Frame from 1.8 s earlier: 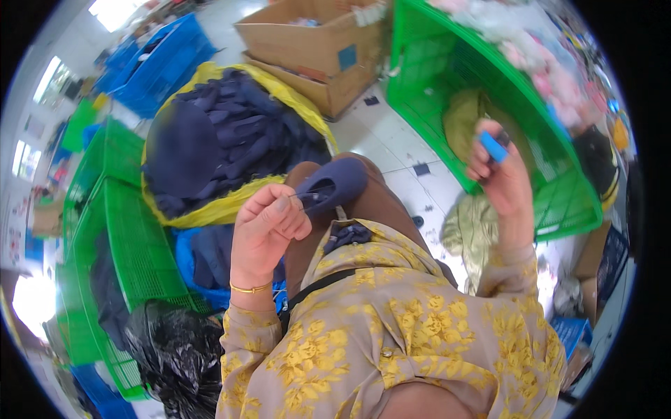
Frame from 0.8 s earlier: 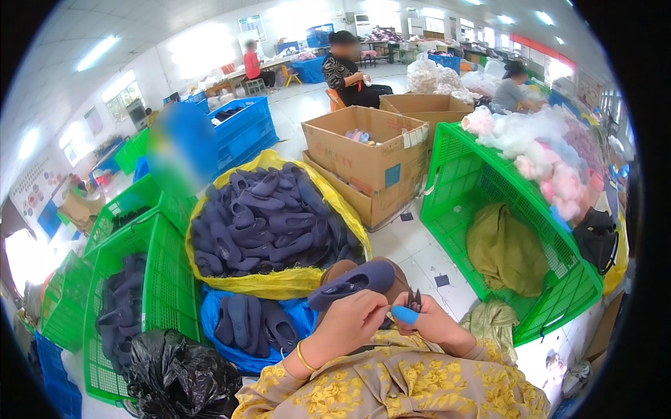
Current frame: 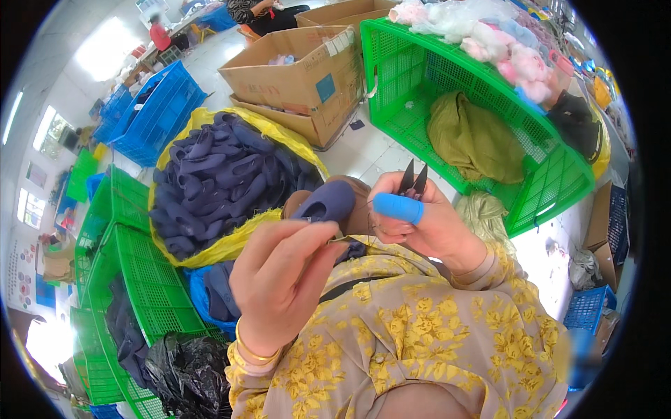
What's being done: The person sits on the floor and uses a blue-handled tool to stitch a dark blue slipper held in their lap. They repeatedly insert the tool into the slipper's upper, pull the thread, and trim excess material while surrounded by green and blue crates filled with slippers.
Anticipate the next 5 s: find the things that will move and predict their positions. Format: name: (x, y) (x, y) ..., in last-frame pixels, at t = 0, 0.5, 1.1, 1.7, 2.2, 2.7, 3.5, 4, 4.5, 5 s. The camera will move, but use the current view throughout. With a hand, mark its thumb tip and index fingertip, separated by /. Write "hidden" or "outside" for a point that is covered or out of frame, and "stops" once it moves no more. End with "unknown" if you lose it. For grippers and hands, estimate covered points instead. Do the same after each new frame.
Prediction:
black thread snips: (411, 186) (391, 199) (379, 235) (390, 229) (389, 229) (408, 227) hidden hidden (446, 185) (385, 223)
navy fabric bow: (308, 220) (308, 220) (308, 220) (308, 220) (308, 220) (308, 220) (308, 220) (308, 220) (324, 227) (347, 255)
left hand: (336, 250)/(327, 231) (345, 234)/(345, 228) (343, 240)/(344, 227) (339, 245)/(337, 248) (337, 255)/(321, 249) (330, 260)/(332, 252) (268, 262)/(268, 260) (293, 250)/(293, 243) (309, 236)/(310, 224) (341, 263)/(342, 249)
right hand: (379, 202)/(378, 208) (364, 218)/(360, 220) (358, 243)/(361, 248) (365, 237)/(371, 243) (366, 239)/(370, 245) (384, 239)/(387, 247) (520, 161)/(515, 157) (553, 170)/(552, 172) (429, 188)/(427, 181) (362, 261)/(361, 246)

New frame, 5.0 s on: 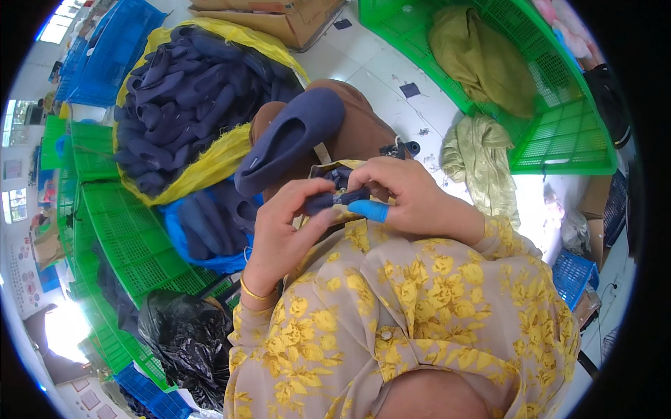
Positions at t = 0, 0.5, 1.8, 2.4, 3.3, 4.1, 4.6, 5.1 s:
black thread snips: (392, 157) (401, 199) (401, 206) (397, 208) (387, 192) (404, 170) (390, 163) (580, 76)
navy fabric bow: (337, 198) (346, 231) (357, 237) (362, 236) (340, 215) (349, 210) (352, 215) (338, 213)
sewing needle with thread: hidden hidden (361, 231) (362, 231) hidden (351, 198) (348, 209) hidden
left hand: (328, 210)/(329, 191) (328, 236)/(337, 223) (350, 239)/(353, 231) (354, 240)/(355, 229) (346, 212)/(346, 206) (343, 209)/(344, 209) (348, 215)/(349, 215) (327, 210)/(332, 211)
right hand: (358, 209)/(356, 187) (400, 222)/(362, 213) (410, 231)/(366, 230) (397, 236)/(370, 232) (376, 213)/(356, 207) (382, 204)/(365, 182) (359, 206)/(351, 192) (588, 60)/(583, 52)

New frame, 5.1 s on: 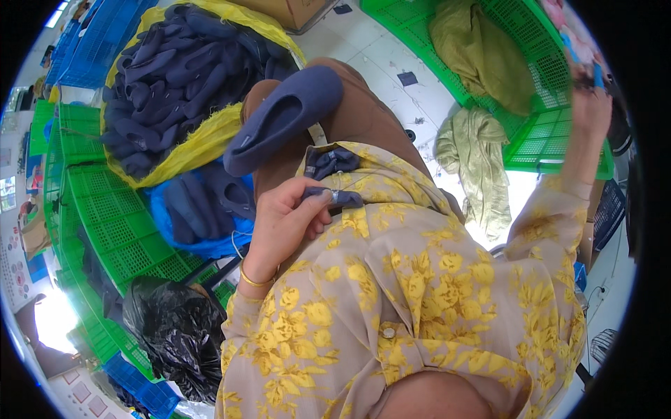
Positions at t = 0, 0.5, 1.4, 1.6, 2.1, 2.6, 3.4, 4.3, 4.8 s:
navy slipper: (283, 117) (283, 117) (288, 110) (314, 138) (307, 139) (305, 136) (308, 130) (323, 127) (323, 129)
black thread snips: (584, 80) (425, 136) (416, 120) (413, 119) (372, 137) (368, 132) (364, 139) (368, 153) (363, 153)
navy fabric bow: (334, 197) (348, 177) (380, 108) (378, 108) (340, 135) (339, 133) (336, 135) (329, 141) (329, 143)
left hand: (323, 192)/(328, 194) (338, 177)/(338, 189) (303, 131)/(297, 112) (318, 161)/(319, 142) (324, 149)/(327, 143) (327, 144)/(330, 140) (338, 128)/(333, 135) (323, 142)/(323, 144) (323, 145)/(328, 138)
right hand: (593, 66)/(590, 58) (391, 183)/(379, 150) (391, 122)/(385, 114) (388, 119)/(380, 116) (351, 141)/(349, 144) (350, 136)/(347, 141) (349, 144)/(351, 140) (359, 160)/(348, 147) (357, 159)/(349, 147)

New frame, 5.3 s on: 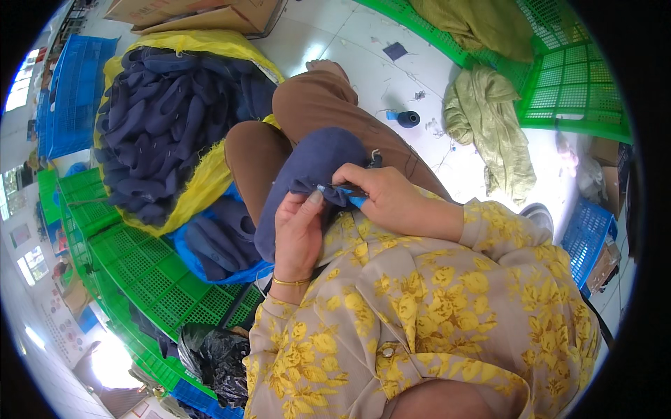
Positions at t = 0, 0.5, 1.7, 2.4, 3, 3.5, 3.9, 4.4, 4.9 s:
navy slipper: (304, 178) (304, 180) (309, 194) (308, 190) (307, 190) (303, 194) (302, 194) (300, 193) (294, 194)
black thread snips: (359, 186) (360, 179) hidden (380, 172) (374, 179) (352, 193) (362, 171) (358, 158) (353, 160)
navy fabric bow: (319, 190) (321, 189) (333, 194) (333, 199) (336, 194) (331, 189) (342, 190) (342, 183) (336, 182)
left hand: (314, 194)/(317, 183) (318, 194)/(322, 179) (331, 200)/(336, 185) (329, 202)/(335, 189) (334, 201)/(332, 198) (340, 201)/(333, 202) (327, 195)/(330, 197) (331, 187)/(336, 187) (331, 187)/(335, 186)
right hand: (356, 196)/(340, 185) (350, 193)/(341, 173) (581, 44)/(574, 33) (379, 194)/(350, 189) (372, 205)/(358, 194) (368, 204)/(365, 199) (373, 176)/(349, 177) (363, 170)/(348, 174) (340, 180)/(343, 159)

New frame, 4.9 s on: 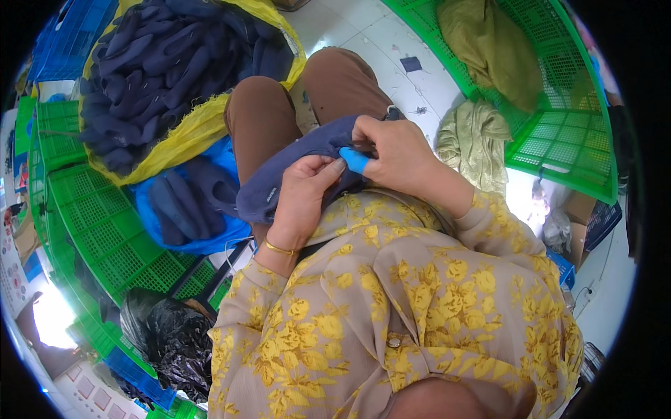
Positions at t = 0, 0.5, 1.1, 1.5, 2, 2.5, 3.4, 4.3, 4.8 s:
navy slipper: (299, 160) (295, 161) (279, 179) (296, 159) (245, 150) (270, 153) (291, 151) stops
black thread snips: (372, 141) (379, 128) (339, 152) (361, 76) (523, 22) hidden (340, 199) (332, 203) (328, 205)
navy fabric bow: (346, 159) (348, 165) (341, 161) (336, 158) (285, 196) (286, 205) (303, 215) stops
left hand: (341, 163)/(343, 164) (339, 164)/(343, 163) (340, 164)/(346, 160) (343, 167)/(328, 176) (269, 204)/(262, 191) (285, 214)/(271, 198) (295, 220)/(290, 210) (299, 224)/(296, 214) (302, 220)/(298, 212)
right hand: (354, 157)/(361, 138) (364, 152)/(349, 138) (337, 175)/(315, 174) (319, 106)/(310, 103) unknown

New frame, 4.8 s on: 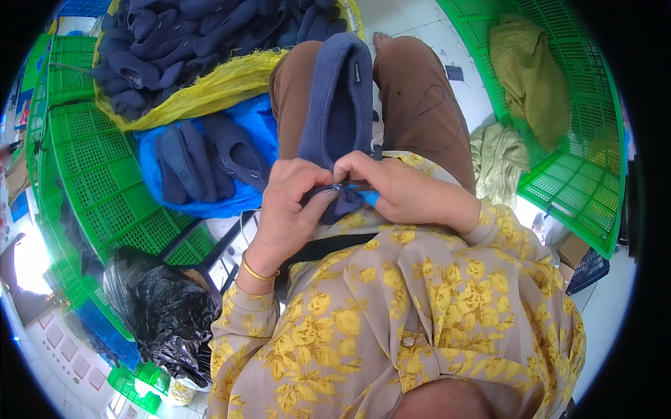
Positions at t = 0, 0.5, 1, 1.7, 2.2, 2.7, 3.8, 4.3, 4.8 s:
navy slipper: (338, 123) (335, 114) (333, 119) (330, 117) (327, 115) (324, 113) stops
black thread snips: (361, 183) (354, 167) (384, 169) (361, 176) (359, 174) (346, 171) (364, 187) (352, 189) (357, 186)
navy fabric bow: (337, 191) (312, 188) (336, 184) (336, 184) (336, 184) (333, 182) (329, 180) (325, 179) (323, 180)
sewing needle with thread: (341, 182) (343, 177) (345, 172) (337, 173) (325, 172) (312, 171) (336, 176) (330, 174) (328, 174)
left hand: (330, 194)/(328, 184) (324, 190)/(325, 179) (325, 191)/(322, 182) (322, 191)/(322, 180) (325, 192)/(324, 181) (325, 190)/(323, 179) (319, 189)/(316, 181) (316, 188)/(313, 181) (312, 190)/(308, 182)
right hand: (366, 190)/(341, 176) (345, 193)/(330, 188) (368, 177)/(358, 168) (364, 180)/(346, 173) (362, 175)/(343, 169) (346, 172)/(326, 158) (372, 188)/(343, 175) (356, 189)/(344, 181) (360, 192)/(340, 177)

